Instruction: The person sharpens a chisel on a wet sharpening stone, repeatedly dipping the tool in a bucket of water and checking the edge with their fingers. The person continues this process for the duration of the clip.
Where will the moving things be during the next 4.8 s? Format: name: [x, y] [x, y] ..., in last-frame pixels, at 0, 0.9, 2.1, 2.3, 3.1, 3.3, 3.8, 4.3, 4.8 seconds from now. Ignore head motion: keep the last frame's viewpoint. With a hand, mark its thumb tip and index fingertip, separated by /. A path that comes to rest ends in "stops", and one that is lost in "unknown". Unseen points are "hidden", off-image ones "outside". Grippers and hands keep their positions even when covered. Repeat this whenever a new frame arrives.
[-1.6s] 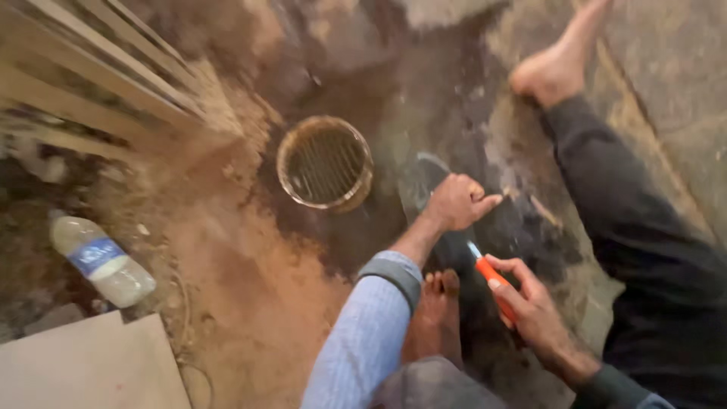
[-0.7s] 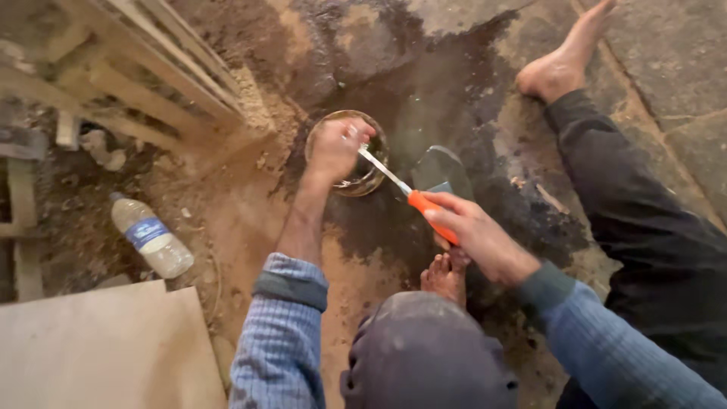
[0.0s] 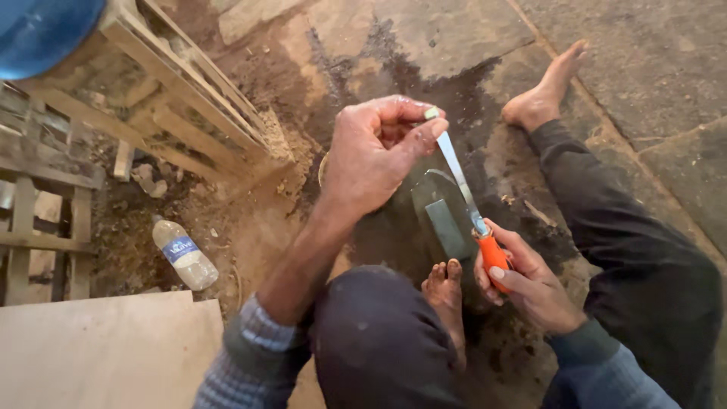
orange-handled chisel: [475, 216] [561, 220] [589, 222] [592, 220] [589, 224] [587, 227] [572, 231] [522, 232] [479, 307]
small rectangular blue-grey sharpening stone: [446, 228] [446, 228] [446, 228] [446, 228] [446, 228] [446, 228] [446, 228] [446, 228] [445, 245]
left hand: [436, 130]/[436, 120] [627, 88]/[579, 111] [661, 164]/[657, 148] [649, 172]/[651, 153] [654, 190]/[687, 164] [663, 192]/[696, 165] [642, 190]/[654, 169] [502, 156]/[491, 153] [434, 242]/[427, 219]
right hand: [496, 271]/[483, 220] [570, 255]/[528, 226] [573, 255]/[540, 234] [563, 260]/[545, 241] [536, 264]/[548, 238] [531, 266]/[541, 244] [521, 272]/[523, 241] [527, 284]/[515, 251] [491, 328]/[486, 310]

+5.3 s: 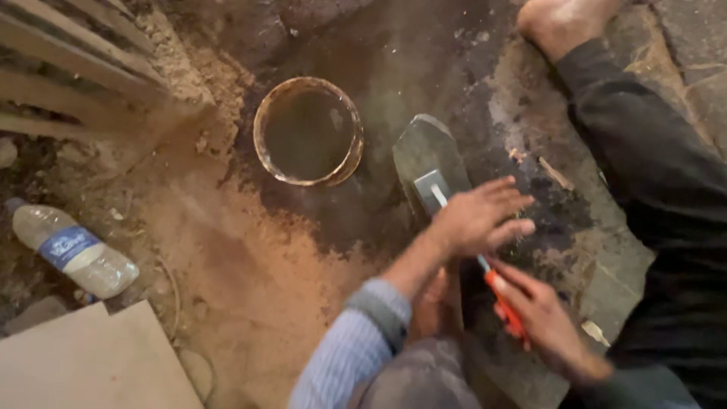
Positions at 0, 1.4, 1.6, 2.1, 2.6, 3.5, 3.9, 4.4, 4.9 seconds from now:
orange-handled chisel: [482, 260] [482, 289] [469, 253] [468, 236] [487, 207] [501, 222] [498, 224] [501, 225] [484, 260]
left hand: [526, 235]/[524, 205] [522, 261]/[517, 249] [509, 231]/[504, 216] [502, 206]/[501, 190] [458, 175]/[455, 144] [468, 168]/[487, 154] [420, 159]/[483, 159] [459, 174]/[484, 150] [447, 180]/[436, 187]
right hand: [499, 282]/[490, 265] [488, 300]/[483, 286] [485, 278]/[477, 267] [484, 258]/[473, 247] [506, 259]/[516, 223] [509, 252]/[523, 228] [504, 256]/[517, 229] [506, 258]/[514, 231] [501, 315]/[499, 271]

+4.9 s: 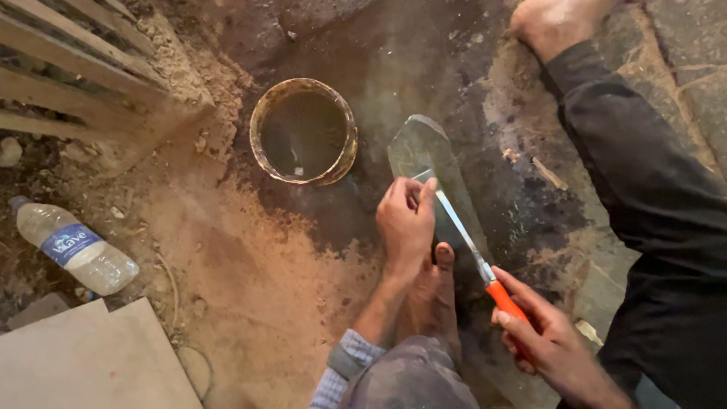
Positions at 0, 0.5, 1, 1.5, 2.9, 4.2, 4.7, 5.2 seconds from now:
orange-handled chisel: [482, 266] [508, 281] [507, 266] [498, 241] [500, 265] [473, 229] [480, 241] [477, 247]
left hand: [444, 186]/[432, 193] [532, 273]/[531, 245] [526, 244]/[524, 220] [526, 214]/[524, 188] [519, 224]/[513, 217] [519, 189]/[495, 197] [527, 202]/[493, 209] [521, 210]/[492, 211]
right hand: [499, 321]/[496, 277] [523, 310]/[515, 284] [525, 295]/[510, 269] [518, 271]/[506, 250] [527, 300]/[511, 266] [487, 265]/[483, 237] [494, 279]/[491, 252] [491, 288]/[488, 259]

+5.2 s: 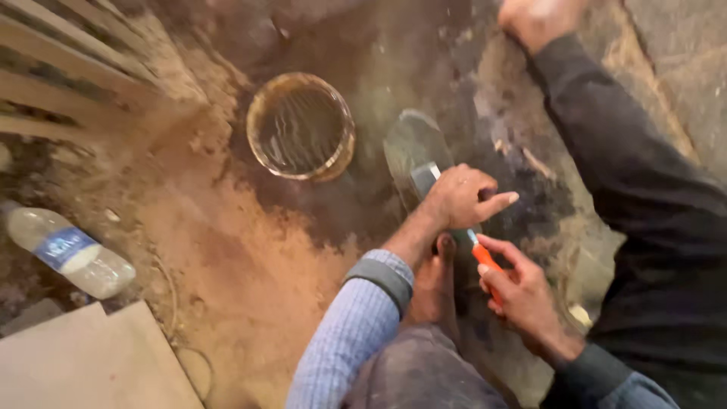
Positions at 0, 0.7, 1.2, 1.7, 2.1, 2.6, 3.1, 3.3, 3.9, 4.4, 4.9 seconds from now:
orange-handled chisel: [471, 236] [477, 255] [473, 238] [471, 243] [486, 291] [478, 239] [468, 219] [488, 290] [477, 293] stops
left hand: [512, 198]/[484, 201] [523, 219]/[489, 224] [512, 200]/[483, 208] [515, 197]/[482, 205] [523, 247]/[496, 256] [515, 186]/[486, 203] [508, 170]/[479, 183] [524, 244]/[492, 256] [514, 245]/[479, 256] [515, 244]/[481, 255] [514, 237]/[482, 248]
right hand: [486, 275]/[482, 248] [490, 296]/[486, 268] [484, 279]/[482, 254] [492, 286]/[486, 258] [500, 344]/[497, 307] [502, 283]/[493, 252] [489, 257]/[483, 230] [499, 328]/[492, 293] [488, 331]/[484, 295] [491, 335]/[484, 300] [491, 321]/[483, 288]

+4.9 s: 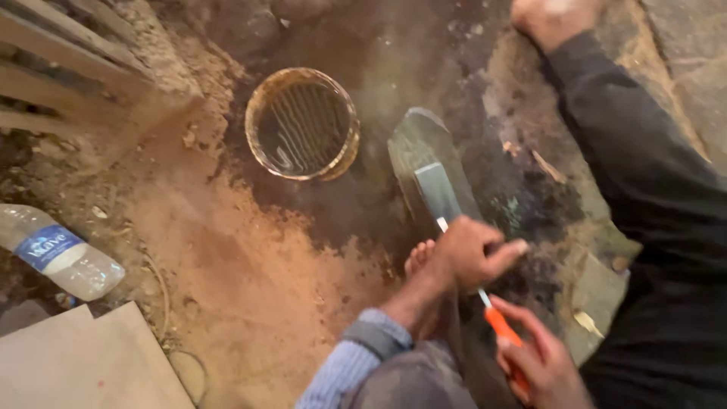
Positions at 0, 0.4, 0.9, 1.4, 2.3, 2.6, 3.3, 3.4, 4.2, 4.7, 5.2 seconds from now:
orange-handled chisel: [484, 298] [468, 235] [484, 288] [495, 305] [473, 262] [476, 243] [485, 246] [497, 277] [499, 288] [493, 269] [484, 231]
small rectangular blue-grey sharpening stone: [440, 197] [424, 143] [419, 182] [434, 194] stops
left hand: [525, 244]/[490, 254] [500, 171]/[473, 181] [432, 188]/[419, 158] [538, 265]/[503, 271] [518, 216]/[485, 231] [521, 202]/[476, 211] [534, 198]/[490, 213] [544, 234]/[514, 246] [544, 241]/[497, 253] [532, 216]/[483, 227] [519, 172]/[475, 188]
right hand: [499, 331]/[490, 295] [486, 267]/[478, 239] [507, 329]/[495, 296] [510, 338]/[499, 306] [492, 301]/[480, 273] [499, 285]/[492, 256] [511, 290]/[501, 262] [519, 318]/[505, 287] [521, 329]/[511, 299] [517, 313]/[506, 279] [510, 269]/[498, 243]

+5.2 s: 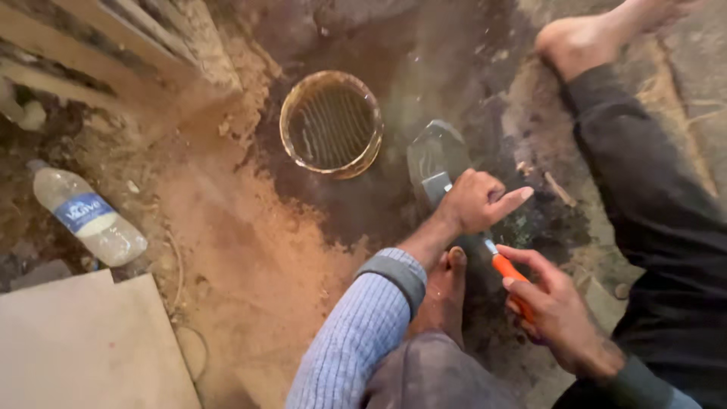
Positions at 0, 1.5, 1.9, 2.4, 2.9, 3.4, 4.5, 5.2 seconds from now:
orange-handled chisel: [491, 247] [480, 264] [493, 311] [494, 302] [498, 287] [487, 257] [487, 257] [493, 305]
left hand: [529, 193]/[485, 205] [503, 213]/[471, 222] [516, 253]/[484, 261] [517, 242]/[483, 250] [531, 249]/[505, 255] [523, 218]/[500, 226] [528, 216]/[501, 226] [520, 254]/[491, 262]
right hand: [512, 286]/[503, 260] [497, 310]/[492, 280] [504, 349]/[498, 315] [506, 342]/[501, 309] [511, 326]/[505, 298] [498, 303]/[496, 273] [495, 302]/[496, 270] [499, 354]/[497, 311]

